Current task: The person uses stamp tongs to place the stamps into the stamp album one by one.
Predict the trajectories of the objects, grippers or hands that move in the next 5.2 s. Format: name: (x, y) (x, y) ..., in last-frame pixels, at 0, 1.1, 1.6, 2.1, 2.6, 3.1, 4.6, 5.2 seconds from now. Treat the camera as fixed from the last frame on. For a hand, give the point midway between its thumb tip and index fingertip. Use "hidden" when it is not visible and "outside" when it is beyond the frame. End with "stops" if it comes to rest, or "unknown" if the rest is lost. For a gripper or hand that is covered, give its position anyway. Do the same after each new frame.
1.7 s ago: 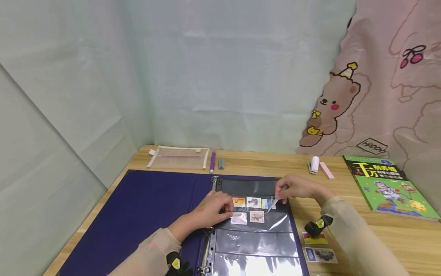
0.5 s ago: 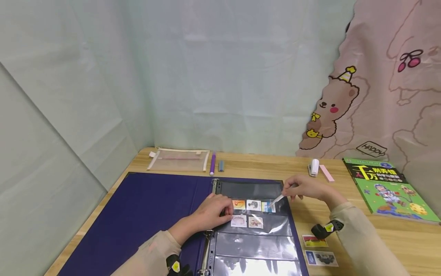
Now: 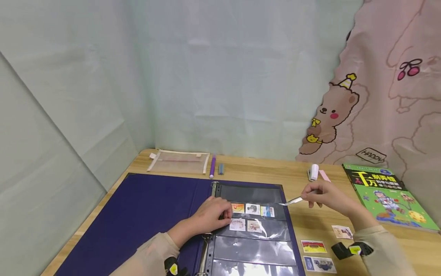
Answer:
metal stamp tongs: (295, 201) (342, 219) (352, 223) (366, 225) (373, 229) (375, 230) (373, 227) (365, 222)
right hand: (297, 199) (345, 221) (354, 223) (367, 225) (375, 227) (374, 228) (374, 224) (365, 217)

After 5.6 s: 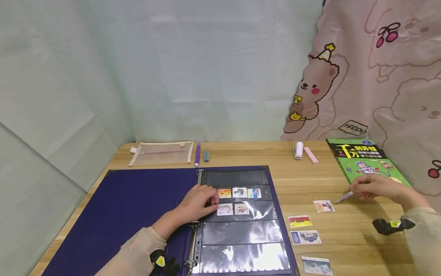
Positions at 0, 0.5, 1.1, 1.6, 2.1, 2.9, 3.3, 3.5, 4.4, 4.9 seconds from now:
metal stamp tongs: (347, 195) (349, 199) (345, 200) (342, 200) (341, 199) (342, 199) (339, 198) (340, 198) (336, 203) (329, 198)
pale pink stamp with a figure: (324, 206) (324, 207) (320, 207) (318, 207) (317, 208) (316, 208) (314, 208) (314, 208) (311, 205) (305, 202)
right hand: (346, 191) (348, 195) (344, 196) (341, 197) (340, 196) (340, 195) (337, 195) (338, 196) (336, 200) (328, 195)

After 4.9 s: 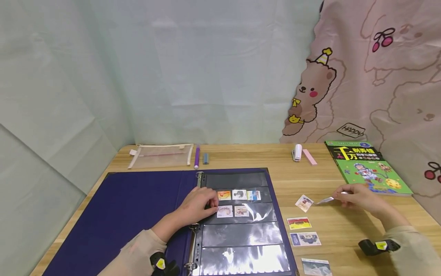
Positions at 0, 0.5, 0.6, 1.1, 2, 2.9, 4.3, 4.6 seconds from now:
metal stamp tongs: (328, 199) (321, 198) (321, 197) (318, 197) (317, 195) (311, 183) (274, 181) (273, 184)
pale pink stamp with a figure: (304, 203) (301, 202) (299, 202) (297, 202) (296, 200) (289, 189) (255, 193) (255, 197)
right hand: (327, 197) (321, 196) (320, 195) (317, 196) (318, 193) (311, 181) (272, 179) (270, 181)

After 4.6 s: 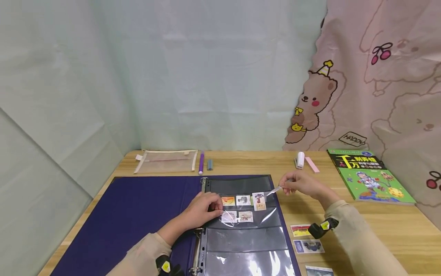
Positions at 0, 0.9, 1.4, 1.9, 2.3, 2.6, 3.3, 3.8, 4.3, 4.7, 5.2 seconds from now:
metal stamp tongs: (276, 189) (277, 200) (277, 201) (276, 196) (275, 199) (275, 200) (281, 195) (296, 199) (315, 207) (325, 217) (326, 223)
pale pink stamp with a figure: (259, 202) (261, 214) stops
left hand: (214, 213) (214, 212) (214, 212) (214, 212) (215, 212) (215, 211) (214, 213) (219, 217) (221, 228) (218, 236) (215, 239)
right hand: (274, 187) (275, 196) (274, 196) (274, 193) (273, 195) (273, 196) (280, 191) (298, 196) (318, 206) (327, 217) (328, 224)

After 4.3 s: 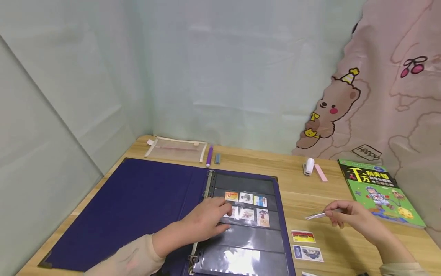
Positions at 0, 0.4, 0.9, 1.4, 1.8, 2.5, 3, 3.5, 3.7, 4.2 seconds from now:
metal stamp tongs: (318, 215) (327, 227) (328, 233) (327, 233) (327, 233) (333, 233) (334, 233) (331, 230) (329, 230) (325, 230)
left hand: (222, 224) (219, 230) stops
right hand: (322, 215) (329, 228) (329, 233) (329, 234) (329, 234) (336, 233) (337, 231) (333, 229) (331, 229) (325, 229)

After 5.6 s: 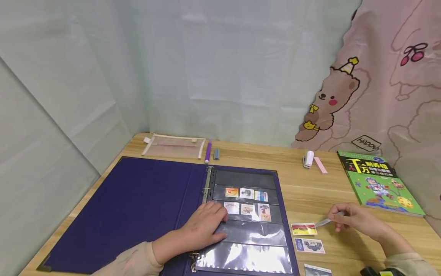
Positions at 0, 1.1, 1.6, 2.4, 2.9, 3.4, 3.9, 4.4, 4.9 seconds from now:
metal stamp tongs: (325, 222) (320, 207) (291, 202) (259, 198) (254, 206) (259, 213) (262, 213) (264, 215) (265, 217)
red and yellow stamp: (304, 229) (298, 218) (272, 214) (240, 210) (236, 218) (241, 227) (241, 228) (244, 231) (244, 232)
right hand: (324, 219) (321, 205) (291, 198) (256, 195) (252, 202) (255, 210) (259, 209) (260, 212) (263, 214)

